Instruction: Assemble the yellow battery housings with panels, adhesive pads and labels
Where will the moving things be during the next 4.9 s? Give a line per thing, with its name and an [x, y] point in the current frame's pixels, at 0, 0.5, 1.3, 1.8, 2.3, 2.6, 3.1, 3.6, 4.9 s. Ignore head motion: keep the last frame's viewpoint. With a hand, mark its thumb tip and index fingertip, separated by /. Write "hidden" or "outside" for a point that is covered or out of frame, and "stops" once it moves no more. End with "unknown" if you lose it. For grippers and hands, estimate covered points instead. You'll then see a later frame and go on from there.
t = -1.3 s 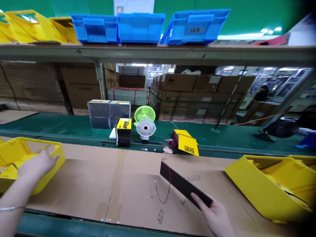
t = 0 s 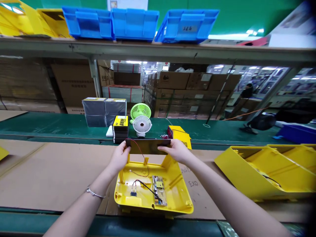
yellow plastic housing: [153, 186] [155, 186] [162, 188] [161, 187] [163, 188] [165, 190] [153, 170] [153, 170] [146, 166]
yellow QR panel with wire: [148, 147] [149, 149] [144, 158] [158, 159] [144, 159] [153, 160] [152, 156] [152, 158] [147, 156]
left hand: [131, 146]/[134, 142] [132, 149]/[136, 146] [134, 153]/[139, 148] [136, 152]/[135, 156] [130, 156]/[134, 154] [131, 155]/[135, 154] [124, 170]/[136, 163] [141, 148]/[137, 144] [136, 127]/[132, 116]
right hand: [158, 147]/[158, 147] [162, 150]/[163, 138] [153, 154]/[153, 153] [137, 159]/[141, 161] [154, 165]/[149, 167] [170, 154]/[169, 153] [174, 175]/[172, 174] [161, 154]/[161, 144] [169, 140]/[167, 139]

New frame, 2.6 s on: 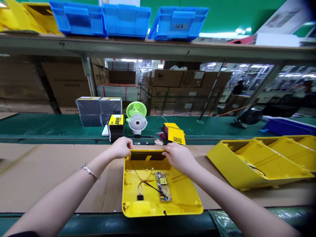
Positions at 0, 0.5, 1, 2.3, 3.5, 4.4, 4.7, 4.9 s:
yellow plastic housing: [159, 184] [146, 166] [147, 166] [139, 162] stops
yellow QR panel with wire: [147, 156] [146, 152] [146, 154] [139, 152] stops
yellow and black printed label: hidden hidden hidden [147, 140] [145, 183] [149, 186] stops
white 3M backing paper: hidden hidden hidden [147, 140] [145, 184] [149, 187] [147, 184] [148, 185]
left hand: [126, 153]/[131, 152] [120, 168]/[131, 161] [136, 146]/[132, 142] [129, 125]/[125, 114] [134, 162]/[161, 170] [149, 170]/[163, 177] [144, 164]/[161, 168] [143, 163]/[160, 167]
right hand: [165, 151]/[163, 149] [168, 169]/[166, 169] [156, 150]/[156, 141] [162, 137]/[161, 136] [163, 162]/[162, 160] [157, 162]/[158, 163] [160, 160]/[160, 148] [159, 159]/[156, 152]

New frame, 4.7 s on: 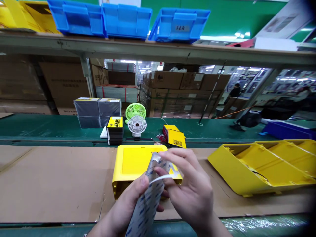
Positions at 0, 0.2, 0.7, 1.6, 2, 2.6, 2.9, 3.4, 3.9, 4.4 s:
yellow and black printed label: [148, 196] [148, 196] [137, 181] [130, 172] [118, 156] [127, 166] [154, 169] [147, 159] stops
white 3M backing paper: [149, 197] [149, 197] [147, 190] [161, 191] hidden hidden hidden hidden hidden hidden
left hand: [145, 174]/[163, 177] [143, 172]/[162, 175] [127, 158]/[159, 167] [116, 148]/[147, 147] [103, 139]/[125, 133] [109, 143]/[131, 135] [134, 157]/[128, 138] [141, 176]/[141, 149] [142, 175]/[142, 153] [147, 179]/[146, 150]
right hand: [162, 169]/[162, 156] [161, 168]/[158, 160] [172, 182]/[170, 186] [189, 201]/[196, 217] unknown

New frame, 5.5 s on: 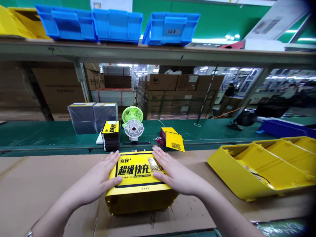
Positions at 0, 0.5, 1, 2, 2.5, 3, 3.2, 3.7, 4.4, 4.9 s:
yellow plastic housing: [142, 186] [142, 186] [142, 185] [213, 177] [205, 173] stops
yellow QR panel with wire: hidden hidden hidden hidden hidden hidden hidden hidden [140, 141] [156, 149]
yellow QR panel with wire: [174, 142] [174, 142] [174, 142] [174, 142] [174, 142] [174, 140] [175, 140] [168, 139] [160, 157] [160, 157]
left hand: [120, 178]/[121, 154] [129, 180]/[130, 155] [110, 201]/[109, 178] [148, 193]/[151, 188] [146, 190]/[149, 188] [145, 188]/[147, 186] [145, 188]/[147, 186] [145, 188]/[147, 186] [143, 188]/[146, 184] [141, 186]/[144, 181]
right hand: [155, 173]/[152, 151] [151, 179]/[148, 155] [171, 198]/[165, 193] [200, 197]/[202, 182] [168, 160]/[168, 150] unknown

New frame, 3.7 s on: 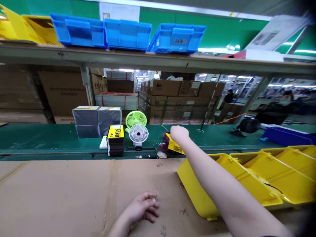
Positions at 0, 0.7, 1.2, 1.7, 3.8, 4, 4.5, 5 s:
yellow plastic housing: [217, 184] [217, 184] [217, 184] [217, 184] [217, 184] [230, 187] [248, 181] [253, 176]
yellow QR panel with wire: hidden [153, 149] [171, 158] [140, 186] [134, 200] stops
yellow QR panel with wire: [176, 146] [167, 165] stops
yellow plastic housing: [274, 176] [274, 176] [274, 176] [274, 176] [274, 176] [284, 178] [308, 175] [302, 169]
yellow plastic housing: [300, 163] [300, 163] [300, 163] [300, 163] [300, 163] outside outside outside
left hand: [155, 199]/[156, 197] [153, 200]/[155, 195] [151, 198]/[153, 191] [131, 195]/[145, 183] [128, 182]/[136, 179] stops
right hand: [171, 134]/[174, 132] [168, 152]/[158, 149] [193, 166]/[182, 165] [159, 220]/[142, 206] [241, 225]/[251, 205] [212, 208]/[216, 192] [242, 198]/[246, 184] [193, 180]/[193, 168]

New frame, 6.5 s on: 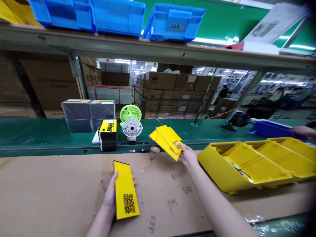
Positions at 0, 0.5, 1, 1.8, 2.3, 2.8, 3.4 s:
yellow QR panel with wire: [125, 189] [126, 189] [125, 189] [125, 189] [121, 184] [127, 179] [132, 181]
yellow QR panel with wire: [166, 142] [170, 137] stops
left hand: [120, 172]/[130, 172] [120, 172]/[131, 172] [117, 172]/[130, 172] [118, 172]/[132, 174] [111, 171]/[120, 170] [113, 173]/[111, 166] [106, 172]/[115, 169]
right hand: [181, 144]/[180, 144] [178, 145]/[177, 146] [172, 170]/[173, 170] [176, 163]/[173, 159] [156, 168]/[153, 163] [142, 185]/[136, 179] [142, 181]/[140, 179]

